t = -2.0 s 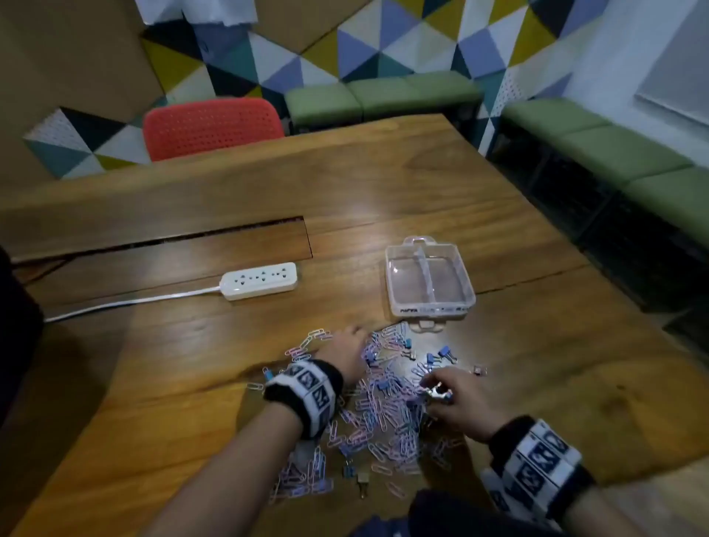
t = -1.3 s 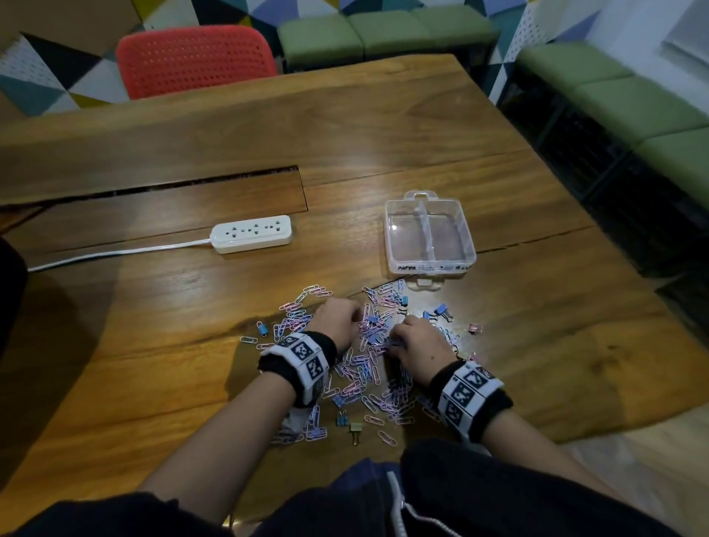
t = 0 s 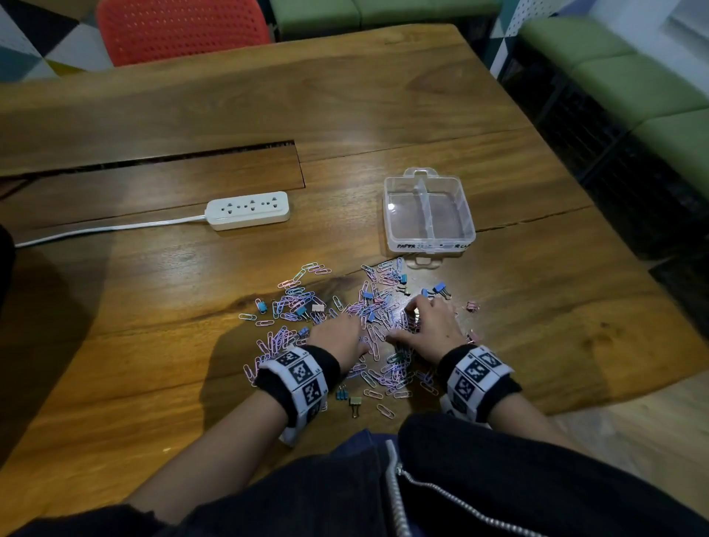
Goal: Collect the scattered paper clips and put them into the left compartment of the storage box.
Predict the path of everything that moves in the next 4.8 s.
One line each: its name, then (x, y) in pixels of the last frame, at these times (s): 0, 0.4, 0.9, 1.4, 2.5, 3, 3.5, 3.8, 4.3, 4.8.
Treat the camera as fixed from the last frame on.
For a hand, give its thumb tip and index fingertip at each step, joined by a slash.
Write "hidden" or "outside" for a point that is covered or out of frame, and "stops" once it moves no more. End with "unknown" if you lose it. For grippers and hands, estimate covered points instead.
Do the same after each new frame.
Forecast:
bunch of colored paper clips: hidden (342, 328) hidden hidden hidden (349, 348) (349, 334) (350, 326) (351, 313) (404, 218)
left hand: (372, 336)/(356, 327) (354, 310)/(351, 312) (375, 371)/(359, 345) (365, 336)/(355, 339) (373, 374)/(353, 345) (356, 333)/(354, 345) (396, 374)/(383, 332) (386, 345)/(375, 339) (354, 301)/(348, 306) (410, 202)/(409, 201)
right hand: (387, 329)/(407, 311) (395, 321)/(401, 321) (417, 312)/(416, 310) (410, 331)/(400, 342) (417, 343)/(405, 333) (393, 377)/(391, 365) (408, 338)/(413, 340) (412, 331)/(413, 334) (400, 354)/(390, 342) (429, 269)/(436, 279)

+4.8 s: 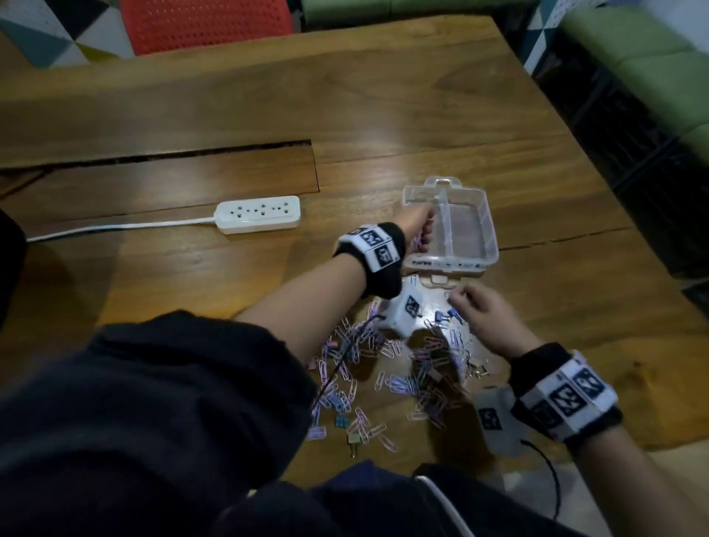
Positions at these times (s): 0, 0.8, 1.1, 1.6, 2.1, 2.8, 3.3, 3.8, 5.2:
small bunch of paper clips: hidden hidden hidden (435, 334) (448, 337) (468, 343) hidden hidden hidden
left hand: (429, 218)/(428, 219) (408, 238)/(414, 231) (399, 335)/(410, 275) (406, 320)/(401, 316) (400, 315)/(406, 311) (406, 353)/(398, 324) (391, 313)/(396, 318) (413, 365)/(409, 331) (417, 377)/(405, 348)
right hand: (445, 294)/(452, 307) (458, 225)/(442, 221) (434, 335)/(435, 318) (418, 352)/(436, 318) (429, 344)/(427, 333) (462, 317)/(456, 320) (409, 355)/(429, 332) (431, 334)/(426, 332) (443, 337)/(449, 346)

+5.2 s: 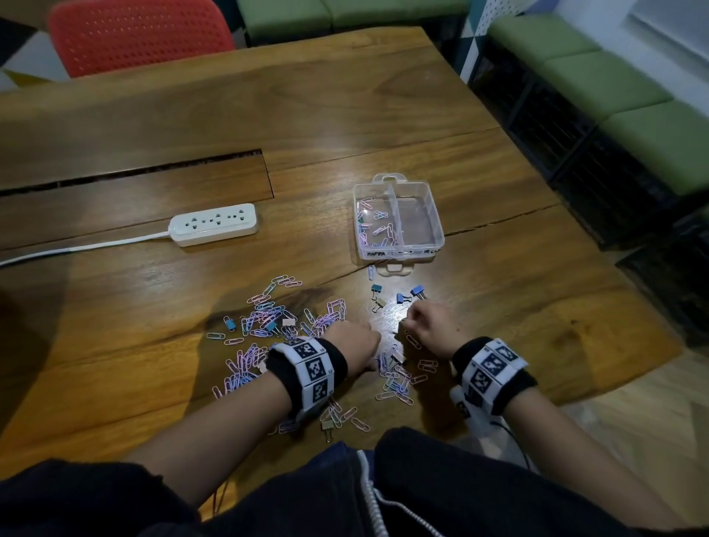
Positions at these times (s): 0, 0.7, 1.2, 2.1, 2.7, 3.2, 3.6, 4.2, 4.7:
left hand: (382, 359)/(369, 335) (382, 316)/(385, 316) (395, 347)/(380, 333) (374, 332)/(372, 328) (407, 362)/(400, 364) (404, 381)/(389, 367) (371, 349)/(367, 350) (394, 397)/(375, 361) (382, 357)/(377, 364)
right hand: (403, 320)/(408, 326) (442, 340)/(435, 351) (416, 369)/(426, 370) (414, 370)/(413, 367) (440, 349)/(429, 346) (407, 364)/(425, 370) (399, 382)/(405, 378) (428, 349)/(433, 360) (394, 381)/(406, 375)

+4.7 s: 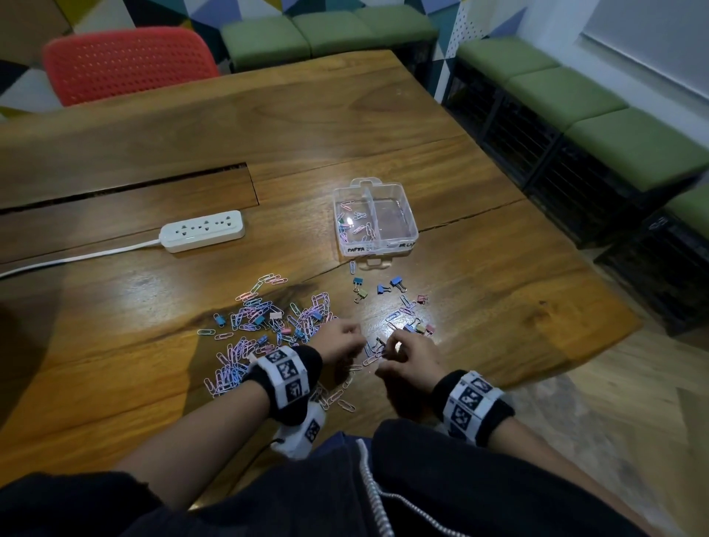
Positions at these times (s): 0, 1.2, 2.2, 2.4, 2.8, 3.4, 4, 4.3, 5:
small bunch of paper clips: hidden hidden (387, 231) (372, 216) hidden hidden hidden hidden hidden
left hand: (364, 341)/(358, 345) (373, 351)/(366, 340) (356, 175)/(365, 193) (351, 174)/(354, 196) (347, 269)/(357, 263) (340, 281)/(340, 285) (359, 342)/(354, 311) (357, 339)/(363, 332) (330, 313)/(328, 311)
right hand: (377, 363)/(387, 355) (387, 328)/(388, 314) (389, 232)/(381, 231) (368, 209)/(362, 212) (390, 219)/(376, 213) (397, 306)/(399, 294) (396, 303)/(390, 301) (397, 308)/(391, 301) (402, 306)/(388, 303)

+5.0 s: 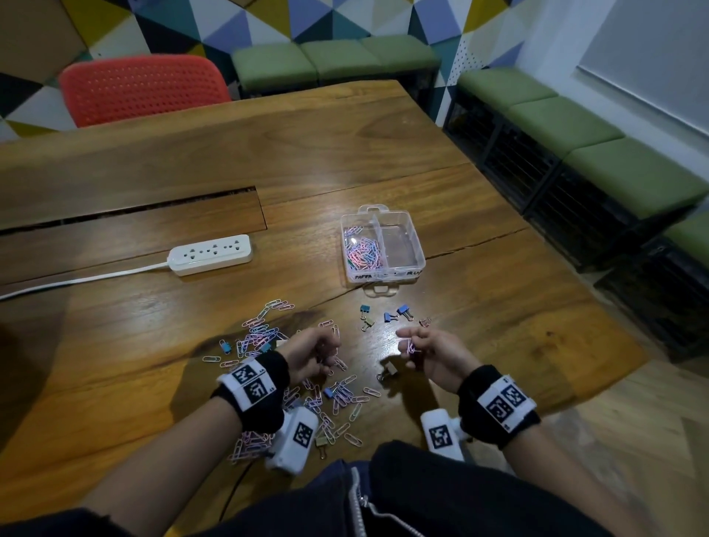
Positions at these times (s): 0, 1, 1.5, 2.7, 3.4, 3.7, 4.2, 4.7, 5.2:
bunch of colored paper clips: (329, 354) hidden hidden (314, 366) (312, 372) (311, 374) (310, 378) stops
small bunch of paper clips: (411, 348) (394, 359) (385, 365) (375, 389) (368, 384) (364, 382) (364, 390) (363, 398) (364, 385)
left hand: (338, 344)/(336, 343) (334, 404)/(324, 378) (349, 413)/(352, 365) (323, 361)/(323, 353) (351, 442)/(340, 415) (350, 412)/(339, 407) (324, 373)/(323, 367) (341, 425)/(347, 408) (327, 364)/(321, 374)
right hand: (411, 338)/(397, 335) (359, 403)/(358, 391) (388, 370)/(379, 369) (370, 380)/(364, 384) (357, 396)/(358, 393) (371, 387)/(358, 385) (343, 440)/(348, 424) (363, 400)/(366, 400) (370, 380)/(363, 387)

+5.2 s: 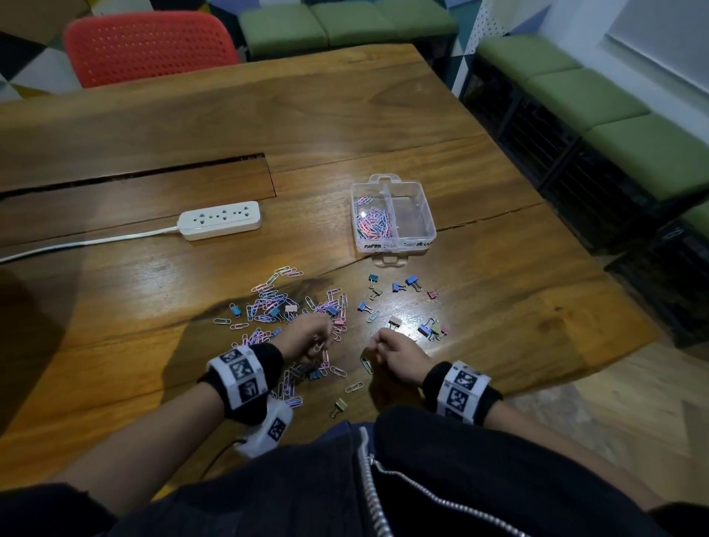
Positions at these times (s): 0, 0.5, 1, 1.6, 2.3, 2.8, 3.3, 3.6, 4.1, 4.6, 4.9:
bunch of colored paper clips: (321, 343) hidden hidden hidden (374, 217) stops
small bunch of paper clips: (371, 350) hidden hidden (388, 216) hidden hidden hidden hidden hidden hidden hidden
blue binder clip: (363, 307) (363, 307) (363, 307) (363, 307) (363, 307) (363, 305) (363, 288) stops
left hand: (336, 328)/(330, 336) (343, 364)/(317, 347) (337, 349)/(322, 343) (326, 275)/(320, 292) (389, 199)/(386, 205) (332, 305)/(339, 299) (338, 322)/(335, 306) (336, 325)/(334, 318) (336, 279)/(334, 273) (334, 306)/(351, 289) (342, 306)/(354, 296)
right hand: (377, 345)/(370, 352) (357, 379)/(361, 373) (374, 334)/(378, 338) (385, 215)/(384, 216) (388, 266)/(386, 265) (371, 312)/(368, 304) (369, 319)/(365, 306) (372, 318)/(370, 315) (357, 313)/(350, 296) (352, 325)/(351, 308) (357, 319)/(347, 311)

